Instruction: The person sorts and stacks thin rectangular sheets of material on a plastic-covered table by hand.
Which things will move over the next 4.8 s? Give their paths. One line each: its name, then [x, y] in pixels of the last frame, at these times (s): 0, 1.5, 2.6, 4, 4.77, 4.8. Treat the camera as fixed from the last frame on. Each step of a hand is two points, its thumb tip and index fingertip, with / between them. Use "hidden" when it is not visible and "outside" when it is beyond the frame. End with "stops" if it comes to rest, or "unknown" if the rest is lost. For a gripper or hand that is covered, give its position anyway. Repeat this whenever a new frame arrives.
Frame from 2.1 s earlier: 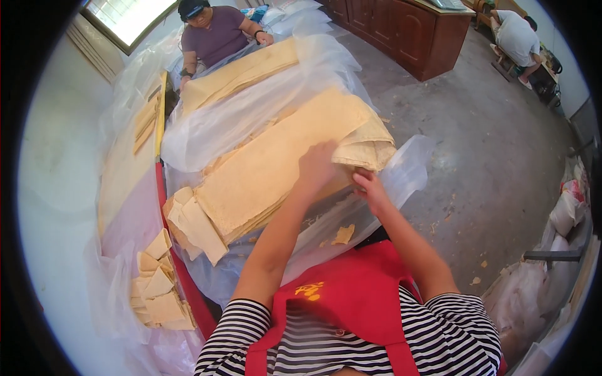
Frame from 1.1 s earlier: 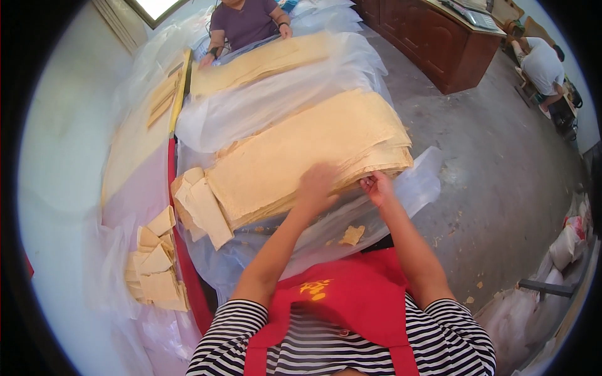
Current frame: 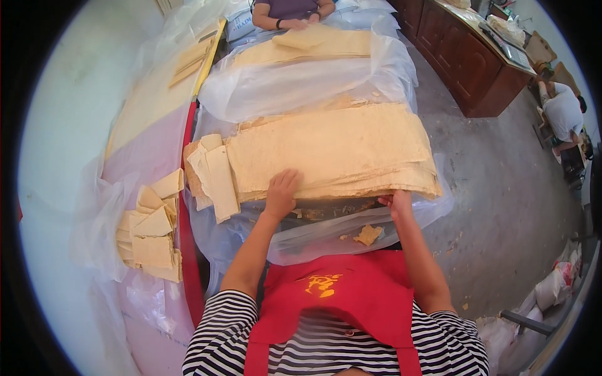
stack of long tan sheets: [325, 150] [305, 155] [305, 155] [305, 155] [324, 145] [325, 146]
small folded tan sheet piece: [221, 183] [207, 164] [147, 216] [146, 181] stops
left hand: [289, 194]/[300, 175] [230, 197]/[226, 195] [175, 236]/[161, 240] [289, 202]/[282, 178] [267, 176]/[273, 165] [266, 177]/[272, 166]
right hand: [395, 178]/[387, 178] [359, 182]/[359, 162] [366, 179]/[365, 160] [361, 182]/[362, 162] [407, 162]/[397, 161] [409, 159]/[399, 157]

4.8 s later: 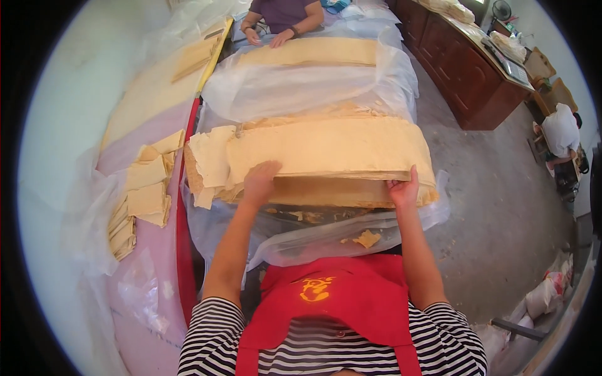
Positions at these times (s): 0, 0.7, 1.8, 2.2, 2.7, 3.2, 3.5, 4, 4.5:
stack of long tan sheets: [331, 149] [337, 160] [328, 172] [328, 155] [346, 173] [341, 177] [339, 173] [330, 177] [336, 162]
left hand: [271, 176]/[278, 166] [284, 188]/[295, 180] [237, 194]/[230, 189] [244, 154]/[241, 144] [289, 211]/[288, 207] [274, 208]/[276, 206] [279, 196]/[277, 190] [268, 201]/[260, 192] [265, 170]/[263, 164]
right hand: [412, 167]/[401, 165] [437, 161]/[437, 154] [383, 210]/[377, 219] [366, 200]/[348, 204] [415, 191]/[412, 190] [406, 208]/[399, 217] [409, 203]/[400, 207] [405, 199]/[394, 195] [409, 175]/[410, 167]

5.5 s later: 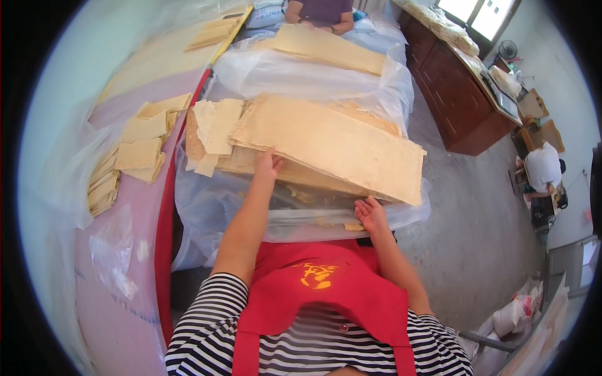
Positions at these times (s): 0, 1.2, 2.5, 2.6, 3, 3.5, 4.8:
stack of long tan sheets: [329, 146] [336, 140] [340, 64] [334, 62] [325, 65] [361, 89] [345, 147]
left hand: [274, 146]/[271, 147] [276, 160]/[272, 160] [324, 88]/[323, 82] [316, 85]/[313, 78] [306, 86]/[303, 77] [346, 104]/[351, 91] [276, 179]/[285, 178]
right hand: [370, 194]/[363, 196] [396, 172]/[389, 174] [394, 186]/[400, 187] [393, 185]/[398, 187] [393, 177]/[390, 174] [366, 187]/[379, 171] [429, 164]/[430, 158]

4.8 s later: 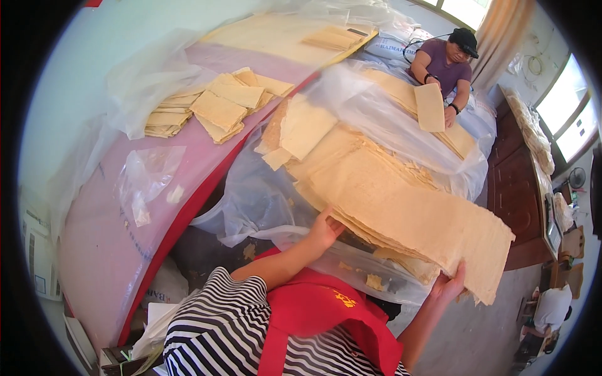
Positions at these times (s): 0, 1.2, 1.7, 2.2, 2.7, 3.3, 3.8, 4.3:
stack of long tan sheets: [404, 211] [175, 141] [154, 199] [169, 198] [165, 187] stops
long thin tan sheet: [343, 155] [343, 155] [343, 155] [343, 155] [343, 155] [343, 155] [377, 205] [387, 195]
left hand: [329, 205]/[337, 207] [100, 214]/[99, 205] [115, 255]/[114, 251] [125, 257]/[114, 258] [282, 204]/[286, 189] [397, 265]/[414, 255] [409, 249]/[415, 240] [429, 232]/[434, 220]
right hand: [464, 263]/[467, 256] [252, 116]/[250, 103] [195, 179]/[191, 180] [189, 198]/[190, 210] [356, 216]/[358, 214] [421, 270]/[423, 267] [418, 260]/[419, 256] [392, 240]/[402, 232]

